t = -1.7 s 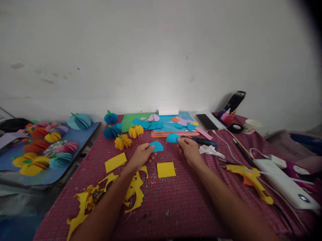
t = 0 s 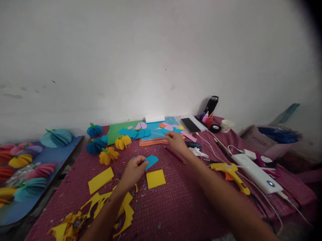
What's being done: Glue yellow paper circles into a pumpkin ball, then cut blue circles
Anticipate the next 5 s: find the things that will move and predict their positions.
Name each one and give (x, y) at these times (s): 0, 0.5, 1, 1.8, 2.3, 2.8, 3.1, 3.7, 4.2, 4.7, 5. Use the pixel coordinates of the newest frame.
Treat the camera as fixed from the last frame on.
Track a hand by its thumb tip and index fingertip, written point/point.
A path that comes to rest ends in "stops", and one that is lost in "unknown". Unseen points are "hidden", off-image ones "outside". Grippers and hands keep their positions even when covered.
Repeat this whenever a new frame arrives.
blue paper template piece: (165, 131) (165, 132) (166, 133) (147, 162) (149, 163) (150, 160) (150, 160) (150, 157) (150, 158) (150, 160) (150, 161)
left hand: (149, 162)/(147, 166) (148, 162)/(147, 166) (148, 161)/(147, 165) (146, 157)/(149, 159) (147, 157)/(150, 161) (149, 161)/(147, 164) (148, 159)/(146, 162) (151, 163)/(151, 162) (150, 161)/(150, 165) (148, 159)/(150, 163) (148, 161)/(149, 153)
right hand: (166, 137)/(164, 140) (167, 134)/(167, 132) (165, 131)/(167, 130) (150, 160)/(155, 165) (153, 159)/(157, 162) (153, 159)/(155, 164) (152, 161)/(155, 167) (154, 159)/(155, 165) (153, 159)/(155, 166) (152, 161)/(155, 169) (152, 163)/(156, 170)

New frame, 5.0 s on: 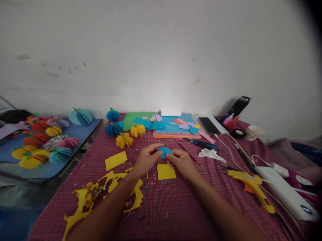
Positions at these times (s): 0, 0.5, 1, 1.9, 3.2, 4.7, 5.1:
blue paper half-circle: (165, 152) (165, 152) (163, 150) (165, 151) (162, 158) (170, 173) (163, 155)
blue paper template piece: (165, 153) (165, 153) (163, 151) (165, 151) (162, 158) (170, 173) (163, 155)
left hand: (163, 152)/(164, 145) (162, 152)/(164, 146) (161, 149)/(160, 143) (162, 150)/(161, 143) (165, 154)/(162, 157) (174, 170)/(169, 172) (165, 152)/(162, 154)
right hand: (166, 154)/(169, 162) (166, 154)/(169, 162) (165, 157)/(166, 160) (166, 153)/(168, 160) (166, 155)/(167, 162) (190, 160)/(186, 152) (183, 161)/(184, 169)

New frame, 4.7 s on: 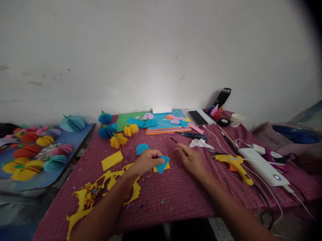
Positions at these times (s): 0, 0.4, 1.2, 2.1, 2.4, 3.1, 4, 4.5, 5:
blue paper half-circle: (163, 164) (155, 149) (147, 143) (135, 113) (156, 147) (158, 154) (159, 145) stops
blue paper template piece: (163, 164) (155, 149) (147, 143) (135, 113) (156, 147) (158, 154) (159, 145) stops
folded yellow paper square: (157, 168) (157, 168) (161, 164) (160, 163) (159, 161) (159, 158) stops
left hand: (166, 161)/(162, 163) (156, 146)/(154, 149) (149, 139)/(145, 141) (135, 108)/(134, 112) (157, 141)/(154, 144) (160, 150)/(158, 153) (161, 148)/(160, 153) (155, 143)/(154, 148) (157, 145)/(156, 149)
right hand: (181, 151)/(176, 144) (174, 152)/(175, 159) (163, 174)/(156, 156) (166, 163)/(163, 162) (166, 157)/(163, 160) (161, 148)/(161, 148) (165, 143)/(166, 146) (163, 145)/(165, 151) (162, 146)/(163, 151)

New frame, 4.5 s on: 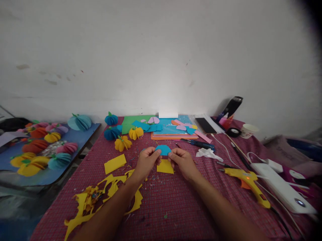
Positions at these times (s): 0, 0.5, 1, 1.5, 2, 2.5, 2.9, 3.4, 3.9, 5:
blue paper half-circle: (163, 150) (164, 151) (164, 152) (164, 152) (163, 153) (164, 152) (163, 152) (163, 154) (164, 155) (165, 157)
black scissors: hidden hidden hidden hidden hidden hidden hidden hidden (82, 192) (50, 216)
right hand: (169, 153)/(171, 159) (168, 154)/(169, 159) (168, 154)/(169, 160) (168, 153)/(169, 161) (168, 154)/(169, 161) (168, 154)/(169, 161) (168, 154)/(169, 160) (164, 162)/(163, 160) (166, 157)/(169, 163) (64, 212)/(66, 209)

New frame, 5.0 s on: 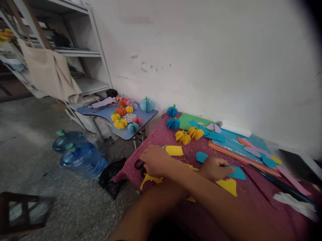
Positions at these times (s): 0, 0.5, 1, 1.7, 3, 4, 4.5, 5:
blue paper half-circle: (236, 173) (235, 172) (233, 171) (236, 162) (226, 153) (239, 176) (240, 182) (242, 186)
blue paper template piece: (236, 173) (235, 172) (233, 171) (236, 162) (226, 153) (239, 176) (240, 182) (242, 186)
black scissors: (143, 163) (184, 152) (259, 132) (246, 175) (254, 169) (264, 170) (258, 171) (254, 170)
right hand: (146, 165)/(146, 163) (140, 166)/(138, 163) (255, 139)/(271, 128) (257, 185)/(256, 176) (254, 178)/(242, 172) (254, 176)/(247, 172) (251, 177)/(245, 177) (252, 179)/(243, 178)

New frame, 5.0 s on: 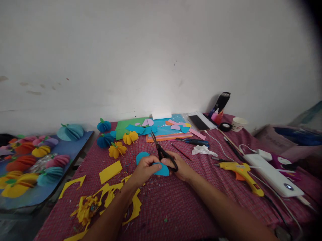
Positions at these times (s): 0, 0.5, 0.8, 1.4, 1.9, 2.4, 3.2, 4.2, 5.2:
blue paper half-circle: (162, 169) (162, 169) (163, 171) (164, 171) (164, 170) (158, 161) (142, 148) stops
blue paper template piece: (162, 169) (162, 169) (163, 171) (164, 171) (164, 170) (158, 161) (142, 148) stops
black scissors: (162, 153) (161, 152) (160, 152) (160, 152) (159, 152) (164, 149) (157, 164) stops
left hand: (162, 166)/(159, 169) (163, 166)/(159, 170) (164, 167)/(161, 171) (163, 167)/(159, 171) (164, 167)/(160, 172) (157, 157)/(157, 161) (139, 146)/(142, 149) stops
right hand: (162, 161)/(162, 161) (162, 160)/(162, 161) (162, 159)/(161, 162) (161, 161)/(161, 162) (161, 161)/(161, 163) (163, 155)/(164, 157) (156, 176)/(153, 168) (155, 172)/(153, 167) (155, 172)/(153, 167)

